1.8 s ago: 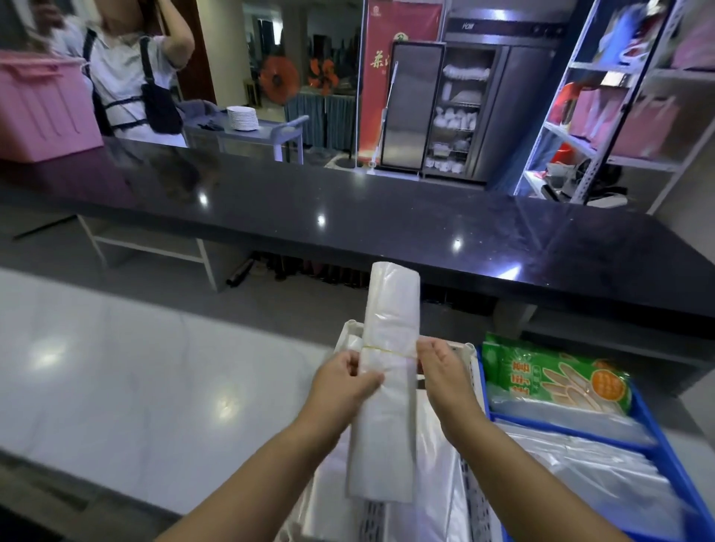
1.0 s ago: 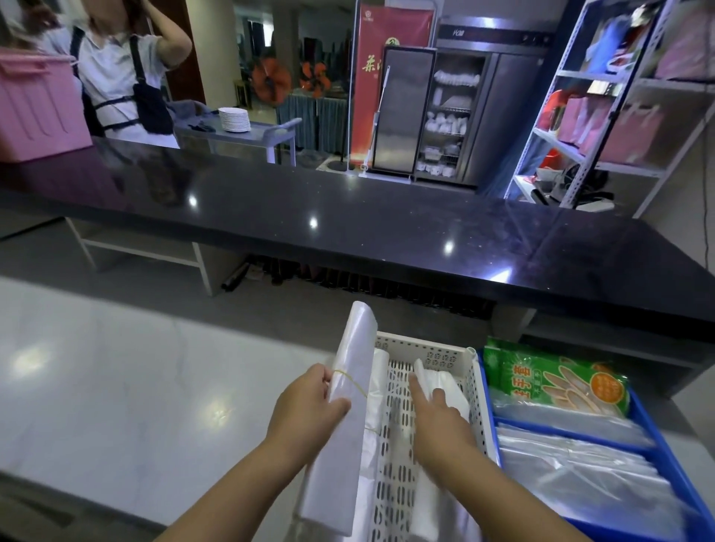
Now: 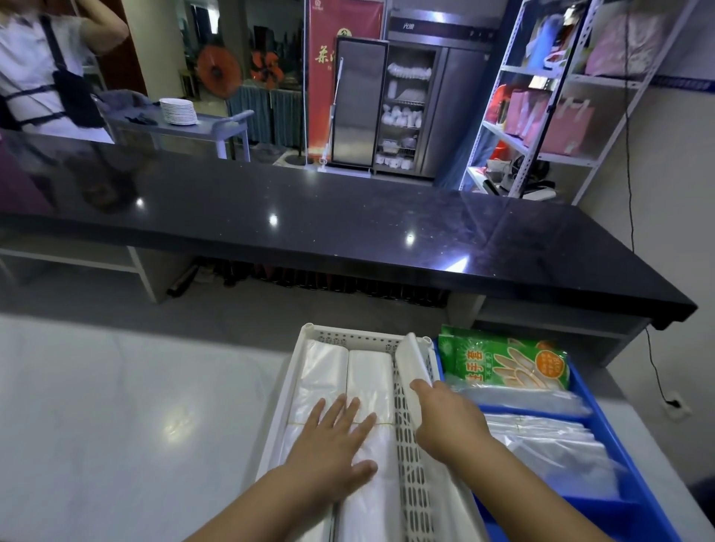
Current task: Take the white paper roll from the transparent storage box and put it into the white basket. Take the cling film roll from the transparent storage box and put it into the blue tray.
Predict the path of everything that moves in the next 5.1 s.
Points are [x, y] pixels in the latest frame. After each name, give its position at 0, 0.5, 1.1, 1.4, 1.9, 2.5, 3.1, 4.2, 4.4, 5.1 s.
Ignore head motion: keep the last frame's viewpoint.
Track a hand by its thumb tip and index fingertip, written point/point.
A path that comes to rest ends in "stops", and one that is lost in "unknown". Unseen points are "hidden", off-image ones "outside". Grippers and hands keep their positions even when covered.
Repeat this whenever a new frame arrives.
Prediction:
rubber-banded white bag roll: [372, 441] [363, 439] [360, 449] stops
loose stack of white plastic bags: [433, 436] [425, 436] [344, 441] [348, 434] [338, 420] stops
left hand: [373, 458]/[373, 405] [362, 435]/[357, 392] [326, 400]/[329, 373] [373, 476]/[371, 408] [192, 524]/[187, 500] unknown
right hand: [421, 424]/[410, 387] [416, 419]/[406, 398] [365, 387]/[365, 353] [395, 388]/[380, 373] [267, 424]/[257, 430] outside outside outside outside outside

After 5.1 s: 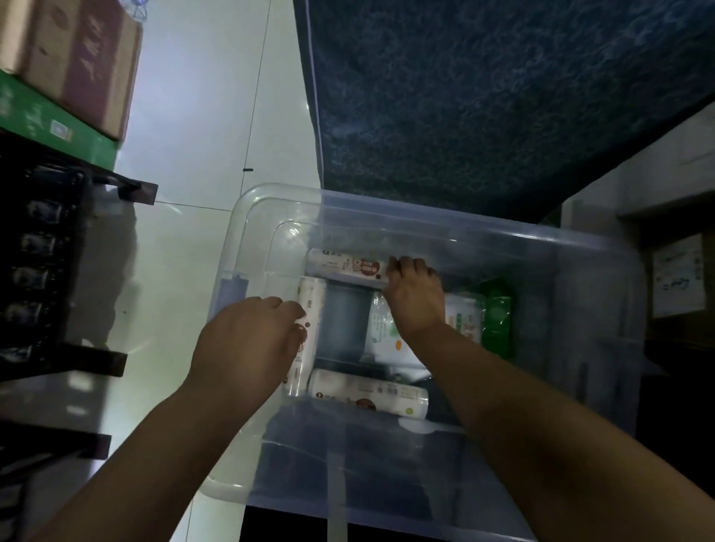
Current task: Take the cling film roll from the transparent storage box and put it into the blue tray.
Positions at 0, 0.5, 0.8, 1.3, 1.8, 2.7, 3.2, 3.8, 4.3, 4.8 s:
labeled cling film roll: [355, 268] [365, 288] [353, 330] [289, 279] [284, 275] hidden hidden hidden hidden hidden
labeled cling film roll: [369, 394] [369, 394] [369, 394] [354, 392] [370, 383] hidden hidden hidden hidden hidden
left hand: [291, 341]/[292, 328] [288, 347]/[295, 318] [299, 342]/[311, 292] [239, 317]/[222, 265] [230, 335]/[215, 266] unknown
right hand: [394, 299]/[397, 264] [399, 326]/[411, 297] [381, 363]/[394, 309] [365, 395]/[371, 372] [380, 391]/[400, 371] unknown

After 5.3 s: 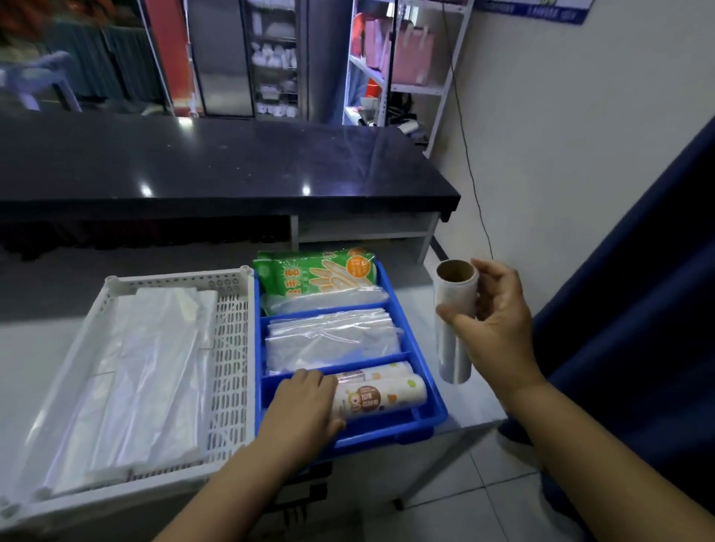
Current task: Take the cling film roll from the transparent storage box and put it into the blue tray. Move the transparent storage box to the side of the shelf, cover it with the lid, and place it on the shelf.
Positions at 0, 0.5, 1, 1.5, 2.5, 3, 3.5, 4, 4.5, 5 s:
labeled cling film roll: [363, 399] [368, 409] [319, 432] [319, 432] hidden hidden hidden hidden hidden hidden
unlabeled cling film roll: [455, 322] [439, 333] [357, 386] [364, 391] [356, 377] stops
left hand: [346, 412]/[336, 378] [353, 420]/[342, 393] [262, 367]/[269, 359] [261, 395]/[269, 388] outside unknown
right hand: [437, 307]/[473, 263] [416, 327]/[441, 281] [313, 411]/[292, 370] [316, 421]/[298, 381] outside outside outside outside outside outside

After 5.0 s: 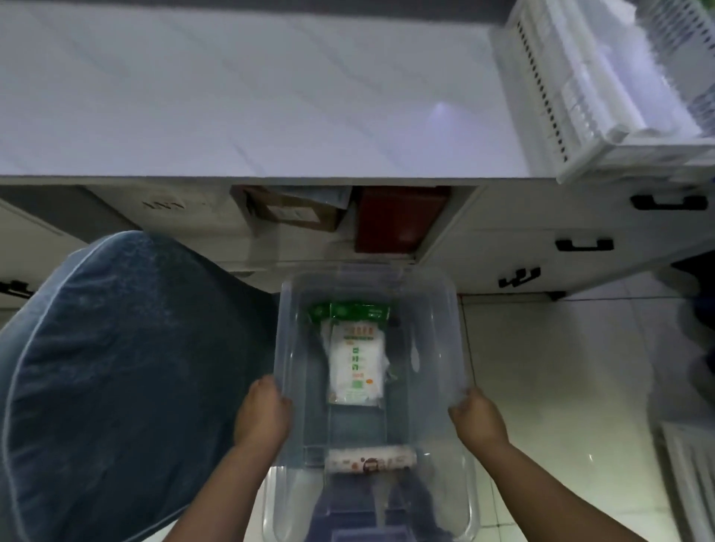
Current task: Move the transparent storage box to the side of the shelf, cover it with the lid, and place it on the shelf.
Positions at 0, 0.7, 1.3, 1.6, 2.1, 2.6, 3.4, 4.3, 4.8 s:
green and white glove packet: [357, 355] [503, 389] outside outside outside outside outside outside outside
transparent storage box: [369, 408] [511, 447] outside outside outside outside outside outside outside
left hand: [280, 396]/[276, 392] [517, 413]/[510, 409] outside outside outside outside outside outside outside
right hand: [455, 410]/[457, 395] [694, 536]/[680, 518] outside outside outside outside outside outside outside

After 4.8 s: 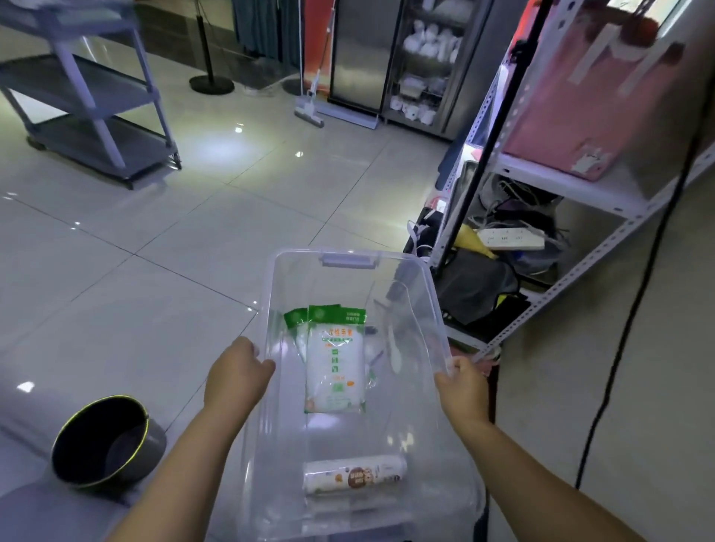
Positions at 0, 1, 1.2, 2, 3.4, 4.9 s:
green and white glove packet: [335, 360] [283, 191] [288, 166] [364, 136] [387, 215] [390, 217]
transparent storage box: [355, 397] [297, 180] [296, 151] [368, 119] [386, 205] [389, 207]
left hand: [262, 359]/[253, 356] [239, 161]/[232, 159] [245, 131]/[239, 128] [341, 98]/[337, 98] [370, 191]/[368, 190] [409, 185]/[412, 188]
right hand: [440, 375]/[442, 375] [344, 168]/[343, 167] [341, 148]/[342, 147] [401, 126]/[403, 123] [407, 214]/[409, 214] [440, 191]/[438, 199]

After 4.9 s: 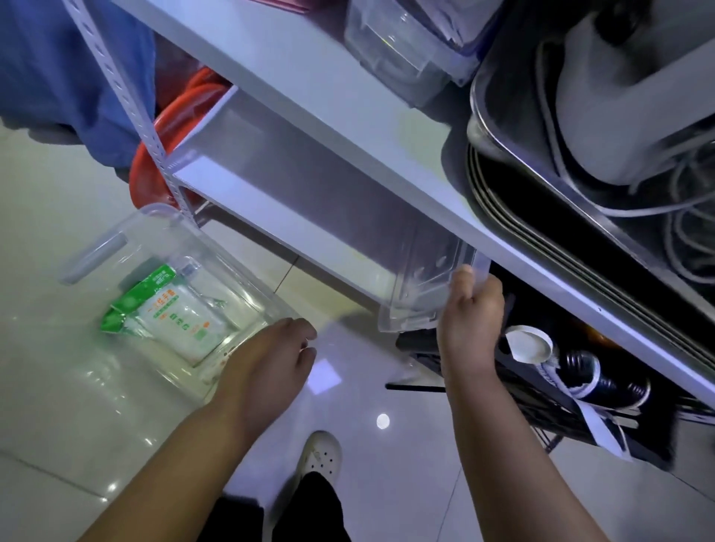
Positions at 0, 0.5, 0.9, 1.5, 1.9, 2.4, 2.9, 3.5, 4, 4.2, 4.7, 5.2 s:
transparent box lid: [433, 274] [379, 267] [235, 287] [181, 340] [165, 343] [165, 335] [164, 324] [163, 320] [169, 327] [185, 331] [183, 326] [167, 330]
left hand: [305, 341]/[312, 331] [287, 290]/[299, 280] [196, 320]/[161, 309] [96, 418]/[82, 402] [107, 429]/[87, 424] [122, 426]/[130, 422] [162, 413]/[112, 400] [231, 409]/[211, 357] [141, 348]/[118, 305] [92, 288]/[24, 255] [81, 278]/[54, 264] [90, 353]/[24, 338]
right hand: [464, 266]/[460, 277] [344, 334]/[365, 336] [208, 430]/[237, 405] [310, 342]/[321, 336] [287, 328]/[296, 318] [291, 329]/[301, 316] [287, 346]/[319, 335] [264, 382]/[280, 384] [216, 352]/[217, 326] [163, 339]/[153, 317] [162, 336]/[154, 317] [227, 289]/[211, 270]

